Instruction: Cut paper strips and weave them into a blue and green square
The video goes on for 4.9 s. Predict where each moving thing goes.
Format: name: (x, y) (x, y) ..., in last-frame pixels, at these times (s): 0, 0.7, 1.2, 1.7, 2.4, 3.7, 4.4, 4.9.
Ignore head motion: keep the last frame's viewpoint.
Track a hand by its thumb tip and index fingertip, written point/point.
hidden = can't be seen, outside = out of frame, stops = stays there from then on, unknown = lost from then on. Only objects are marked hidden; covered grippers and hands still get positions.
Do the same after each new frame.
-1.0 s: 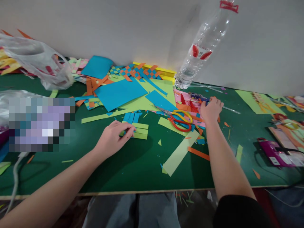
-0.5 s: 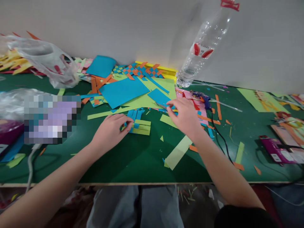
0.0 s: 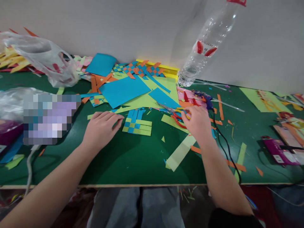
red and yellow handled scissors: (177, 115) (177, 114) (171, 119) (162, 129) (164, 129) (166, 126) (165, 128) (163, 128)
left hand: (121, 120)/(122, 120) (124, 123)/(117, 125) (124, 122)/(116, 123) (126, 127)/(118, 126) stops
right hand: (183, 112)/(183, 111) (183, 117)/(183, 109) (178, 119)/(176, 115) (163, 127)/(165, 124) (166, 126)/(168, 127) (167, 124)/(171, 124) (167, 126)/(171, 127) (163, 125)/(167, 126)

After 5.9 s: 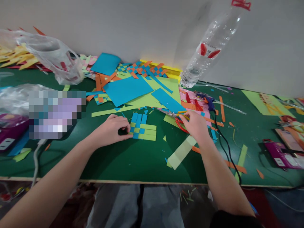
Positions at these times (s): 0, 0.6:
blue and green woven paper piece: (142, 129) (143, 136)
left hand: (132, 136)/(127, 133) (132, 142)/(126, 138)
right hand: (181, 116)/(183, 118) (188, 111)/(187, 111)

